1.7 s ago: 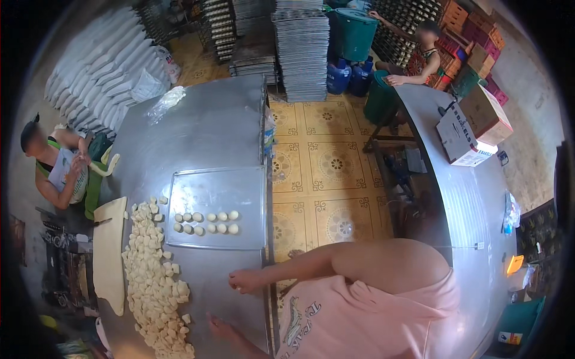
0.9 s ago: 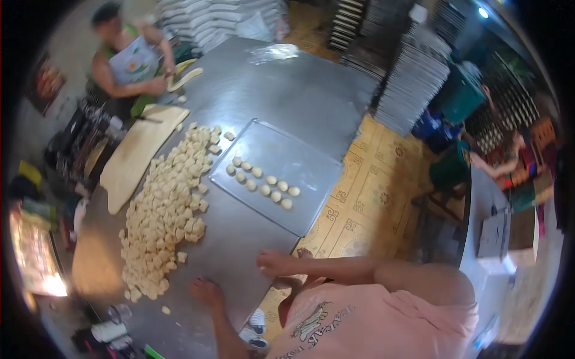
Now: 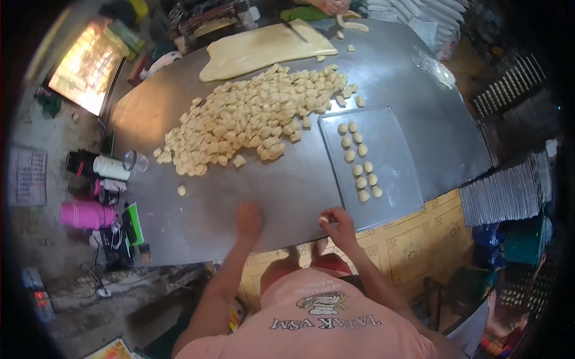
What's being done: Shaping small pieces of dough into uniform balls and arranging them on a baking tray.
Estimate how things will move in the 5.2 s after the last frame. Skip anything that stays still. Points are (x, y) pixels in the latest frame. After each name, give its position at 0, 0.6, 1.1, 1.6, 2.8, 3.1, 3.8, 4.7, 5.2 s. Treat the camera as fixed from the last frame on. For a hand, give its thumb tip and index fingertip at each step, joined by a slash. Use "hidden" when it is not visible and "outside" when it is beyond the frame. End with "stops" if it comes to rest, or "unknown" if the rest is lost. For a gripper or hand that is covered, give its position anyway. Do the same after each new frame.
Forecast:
small dough ball: hidden (235, 207) (268, 202) (285, 208) (291, 213) (269, 213) hidden (232, 233) (238, 225)
small dough ball: (323, 219) (326, 219) (318, 214) (306, 208) hidden hidden hidden hidden hidden
left hand: (257, 210)/(256, 206) (239, 208)/(235, 204) (273, 211)/(268, 197) (290, 213)/(287, 199) (286, 210)/(292, 200) (267, 193)/(271, 197) (221, 206)/(220, 203) (237, 232)/(230, 228) (237, 216)/(237, 215)
right hand: (321, 221)/(323, 214) (324, 221)/(327, 215) (313, 208)/(311, 204) (291, 208)/(294, 202) (359, 257)/(358, 250) (365, 256)/(364, 250) (364, 251)/(363, 245) (303, 207)/(308, 203) (301, 207)/(307, 201)

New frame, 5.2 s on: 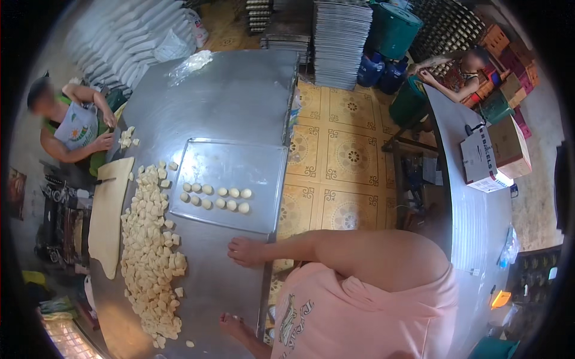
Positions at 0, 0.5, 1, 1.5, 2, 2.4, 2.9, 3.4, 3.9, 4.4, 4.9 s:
left hand: (225, 315)/(225, 314) (218, 309)/(225, 310) (222, 308)/(228, 307) (215, 312)/(225, 316) (220, 305)/(225, 307) (214, 308)/(217, 306) (228, 328)/(231, 330) (235, 324)/(233, 326) (244, 319)/(243, 320) (240, 312)/(236, 313) (245, 308)/(241, 307)
right hand: (236, 262)/(233, 255) (234, 262)/(233, 255) (234, 262)/(232, 255) (234, 263)/(232, 255) (236, 263)/(232, 255) (235, 262)/(232, 255) (239, 262)/(238, 256) (241, 259)/(239, 255) (240, 264)/(233, 261) (248, 264)/(244, 263) (245, 261)/(241, 259)

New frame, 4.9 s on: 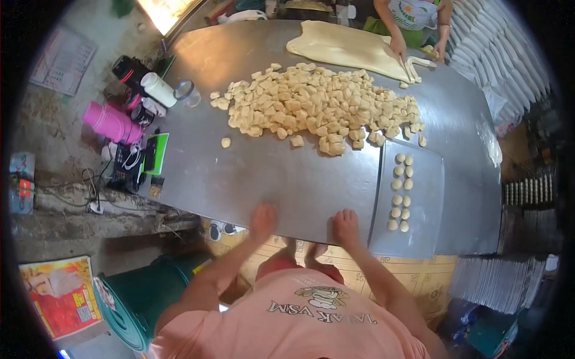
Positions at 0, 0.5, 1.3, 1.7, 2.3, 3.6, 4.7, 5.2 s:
small dough ball: hidden (276, 181) (346, 179) (429, 160) (422, 164) stops
small dough ball: hidden (331, 204) (455, 203) (434, 165) hidden (431, 167) stops
left hand: (275, 209)/(275, 205) (281, 186)/(274, 163) (348, 183)/(345, 173) (428, 165)/(428, 158) (362, 135)/(359, 129) (255, 172)/(254, 170) (234, 194)/(233, 194) (231, 196)/(229, 194)
right hand: (333, 218)/(335, 213) (327, 208)/(328, 202) (454, 203)/(457, 200) (432, 169)/(437, 162) (425, 169)/(426, 164) (337, 171)/(340, 167) (347, 198)/(350, 196) (339, 194)/(340, 190)

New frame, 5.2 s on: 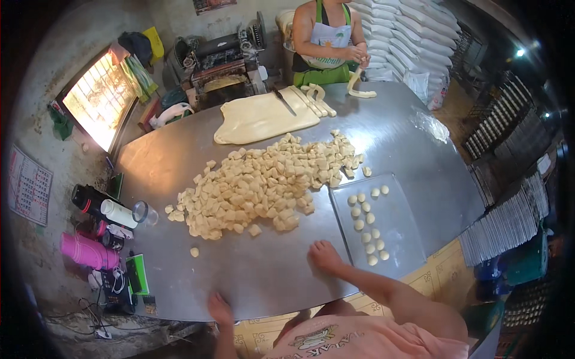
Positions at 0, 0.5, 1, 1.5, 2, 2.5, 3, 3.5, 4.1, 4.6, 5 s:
small dough ball: hidden hidden hidden hidden (239, 288) (314, 242) (379, 201) stops
small dough ball: hidden hidden hidden hidden (298, 275) (357, 245) (386, 197) stops
left hand: (220, 295)/(218, 294) (224, 297)/(222, 294) (238, 292)/(236, 291) (243, 297)/(242, 294) (243, 285)/(238, 278) (314, 247)/(310, 240) (380, 204)/(377, 200) (326, 182)/(318, 184) (301, 274)/(299, 276) (237, 298)/(227, 292) (223, 285)/(219, 282)
right hand: (313, 257)/(312, 252) (316, 263)/(314, 259) (317, 273)/(316, 268) (318, 275)/(317, 271) (298, 280)/(296, 276) (357, 251)/(354, 240) (383, 200)/(383, 195) (375, 193)/(376, 188) (304, 197)/(305, 191) (328, 253)/(331, 251) (319, 251)/(322, 248)

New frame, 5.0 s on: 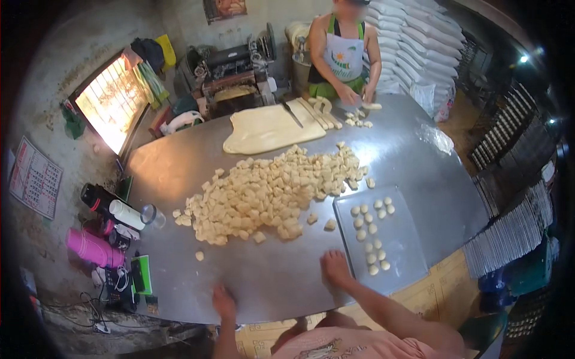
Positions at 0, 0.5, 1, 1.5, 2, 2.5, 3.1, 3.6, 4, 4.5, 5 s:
small dough ball: hidden hidden hidden hidden hidden hidden (257, 273) (384, 222) stops
small dough ball: hidden hidden hidden hidden hidden hidden (312, 274) (398, 217) stops
small dough piece: (331, 224) (331, 224) (331, 224) (331, 224) (331, 224) (331, 224) (331, 224) (331, 224) (331, 224) (328, 225) (282, 280)
left hand: (226, 289)/(222, 286) (230, 297)/(228, 292) (251, 303)/(248, 298) (261, 298)/(257, 295) (266, 293)/(264, 290) (269, 291)/(267, 289) (257, 278)/(255, 271) (380, 229)/(380, 223) (382, 224)/(379, 218) (328, 227)/(321, 224) (288, 277)/(284, 276)
right hand: (321, 260)/(325, 257) (325, 270)/(326, 265) (317, 278)/(320, 277) (313, 286)/(315, 284) (304, 287)/(306, 286) (303, 292)/(304, 287) (311, 278)/(307, 270) (394, 225)/(396, 217) (389, 224)/(391, 215) (386, 207)/(387, 201) (302, 225)/(303, 221)

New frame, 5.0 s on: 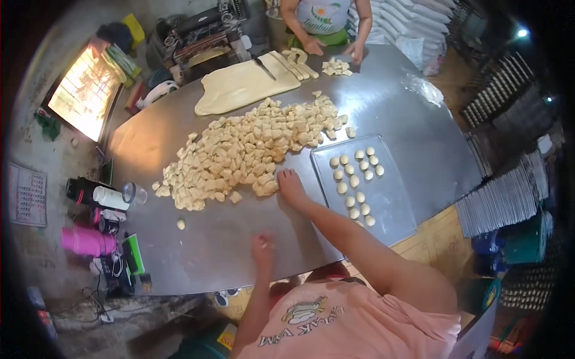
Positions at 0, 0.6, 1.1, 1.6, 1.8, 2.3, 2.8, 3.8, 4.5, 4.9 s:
small dough piece: (263, 241) hidden hidden hidden hidden hidden hidden hidden hidden (222, 245)
left hand: (270, 237)/(266, 236) (207, 226)/(205, 225) (213, 234)/(211, 234) (212, 236)/(210, 237) (211, 269)/(210, 271) (215, 260)/(211, 259) (208, 257)/(209, 257) (205, 250)/(202, 249) (243, 252)/(238, 247) (226, 246)/(222, 237)
right hand: (280, 181)/(281, 176) (295, 203)/(300, 200) (288, 209)/(293, 207) (282, 212)/(287, 209) (309, 223)/(313, 222) (307, 223)/(310, 222) (309, 228)/(310, 224) (307, 229)/(308, 224) (288, 246)/(290, 243) (291, 246)/(294, 241)

